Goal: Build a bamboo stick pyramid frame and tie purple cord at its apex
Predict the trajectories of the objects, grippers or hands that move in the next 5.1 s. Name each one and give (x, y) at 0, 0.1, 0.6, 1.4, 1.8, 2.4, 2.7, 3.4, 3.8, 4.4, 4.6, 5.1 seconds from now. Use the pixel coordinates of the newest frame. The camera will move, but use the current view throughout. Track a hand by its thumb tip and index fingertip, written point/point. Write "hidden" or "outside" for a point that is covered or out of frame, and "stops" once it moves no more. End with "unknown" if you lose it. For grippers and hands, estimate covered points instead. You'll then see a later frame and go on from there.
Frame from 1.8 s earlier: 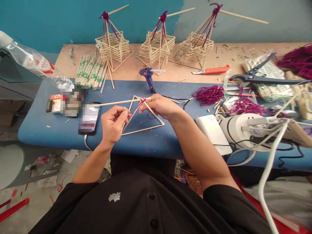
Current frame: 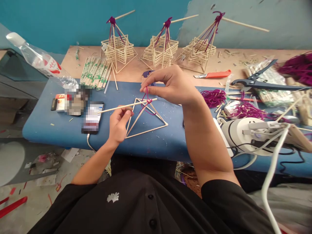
purple cord: (148, 101) (148, 103) (148, 102) (146, 104) (145, 104) (145, 106) (147, 105) (145, 106) (143, 104) (146, 111) (144, 109) (149, 107)
left hand: (131, 108)/(132, 110) (136, 118)/(135, 119) (136, 118)/(139, 121) (136, 119)/(138, 121) (144, 120)/(142, 118) (146, 118)/(144, 121) (146, 118)/(145, 121) (146, 118)/(145, 121) (145, 118)/(143, 121) (151, 121)/(140, 124) (149, 118)/(145, 119) (142, 110)/(146, 107)
right hand: (143, 91)/(141, 91) (146, 91)/(144, 92) (156, 112)/(167, 124) (142, 116)/(143, 127) (139, 122)/(141, 133) (156, 107)/(153, 106) (148, 103)/(148, 104) (189, 93)/(188, 105) (159, 109)/(153, 110) (141, 120)/(140, 119) (149, 114)/(149, 116) (158, 117)/(157, 122)

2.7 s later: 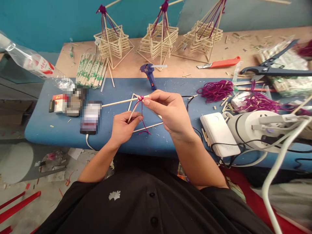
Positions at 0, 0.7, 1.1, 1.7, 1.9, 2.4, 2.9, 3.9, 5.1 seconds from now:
bamboo stick pyramid frame with long handle: (141, 113) (142, 113) (140, 113) (143, 119) (141, 119) (143, 119) (144, 123) (143, 132) (143, 131)
purple cord: (142, 103) (141, 104) (139, 102) (141, 109) (139, 108) (143, 106) (146, 109) (139, 117) (140, 115)
left hand: (143, 117)/(142, 120) (143, 116)/(142, 119) (141, 117)/(140, 119) (147, 120)/(137, 123) (145, 117)/(142, 118) (137, 108)/(142, 105) (141, 107)/(145, 101) (139, 123)/(141, 123) (138, 133)/(138, 136)
right hand: (141, 101)/(142, 102) (188, 88)/(187, 100) (155, 107)/(150, 108) (135, 120)/(135, 118) (143, 114)/(144, 116) (151, 117)/(150, 122) (147, 106)/(146, 112) (135, 109)/(135, 117) unknown

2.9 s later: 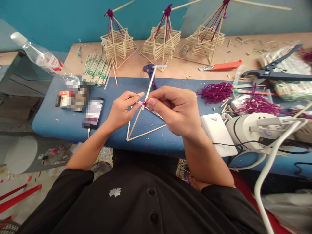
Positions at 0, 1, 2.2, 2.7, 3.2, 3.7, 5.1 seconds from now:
bamboo stick pyramid frame with long handle: (143, 118) (141, 126) (141, 126) (139, 125) (140, 124) (142, 122) (146, 120)
purple cord: (145, 104) (138, 111) (140, 110) (139, 111) (139, 111) (148, 111) (146, 112)
left hand: (141, 103)/(145, 99) (138, 117)/(139, 117) (137, 127)/(136, 130) (149, 138)/(143, 120) (147, 133)/(144, 119) (153, 138)/(158, 124) (133, 125)/(133, 133)
right hand: (144, 99)/(144, 106) (134, 104)/(133, 111) unknown

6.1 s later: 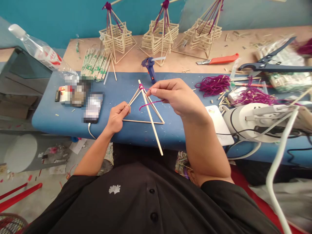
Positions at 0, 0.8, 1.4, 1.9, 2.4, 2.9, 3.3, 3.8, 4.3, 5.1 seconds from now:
purple cord: (144, 93) (142, 90) (142, 92) (142, 91) (144, 91) (139, 88) (140, 90) (141, 88) (139, 89) (144, 90)
left hand: (131, 106)/(128, 114) (139, 95)/(140, 96) (143, 96)/(142, 98) (141, 92)/(142, 96) (143, 93)/(142, 98) (140, 91)/(140, 96) (139, 91)/(139, 96) (133, 93)/(135, 96) (135, 95)/(137, 100) (150, 131)/(157, 130)
right hand: (149, 92)/(147, 96) (137, 98)/(139, 99) (145, 103)/(143, 105) (156, 101)/(156, 104) (161, 103)/(160, 106) (170, 102)/(169, 105) (168, 92)/(161, 87) (136, 92)/(131, 88) (140, 93)/(131, 91) (141, 81)/(137, 89)

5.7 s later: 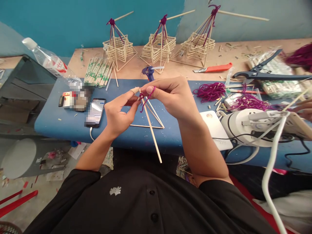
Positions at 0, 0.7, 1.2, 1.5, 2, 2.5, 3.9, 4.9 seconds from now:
purple cord: (145, 97) (143, 99) (144, 99) (142, 100) (137, 104) (141, 96) (141, 94) (140, 98)
left hand: (140, 101)/(139, 88) (138, 105)/(131, 105) (141, 111)/(141, 114) (136, 112)/(136, 117) (136, 107)/(135, 114) (152, 132)/(160, 128) (147, 113)/(146, 129) (135, 113)/(139, 111)
right hand: (144, 88)/(140, 93) (141, 108)/(143, 110) (137, 113)/(142, 115) (149, 100)/(150, 103) (137, 98)/(134, 105) (140, 91)/(139, 97) (149, 87)/(150, 92) (134, 96)/(137, 97)

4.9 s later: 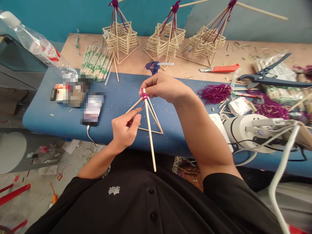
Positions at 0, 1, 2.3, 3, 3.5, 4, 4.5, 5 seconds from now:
bamboo stick pyramid frame with long handle: (143, 116) (141, 116) (145, 125) (145, 123) (142, 122) stops
purple cord: (144, 97) (143, 98) (145, 103) (143, 103) (144, 102) (144, 104) (144, 104) (141, 103)
left hand: (139, 114)/(143, 111) (146, 125)/(144, 103) (125, 112)/(147, 99) (141, 113)/(137, 108) (138, 112)/(136, 110) (139, 111)/(137, 112) (139, 112)/(139, 113) (135, 107)/(137, 105)
right hand: (138, 95)/(142, 95) (137, 95)/(140, 95) (141, 103)/(140, 108) (141, 98)/(143, 100) (143, 92)/(149, 95) (151, 99)/(155, 101) (142, 98)/(148, 98) (134, 102)/(139, 102)

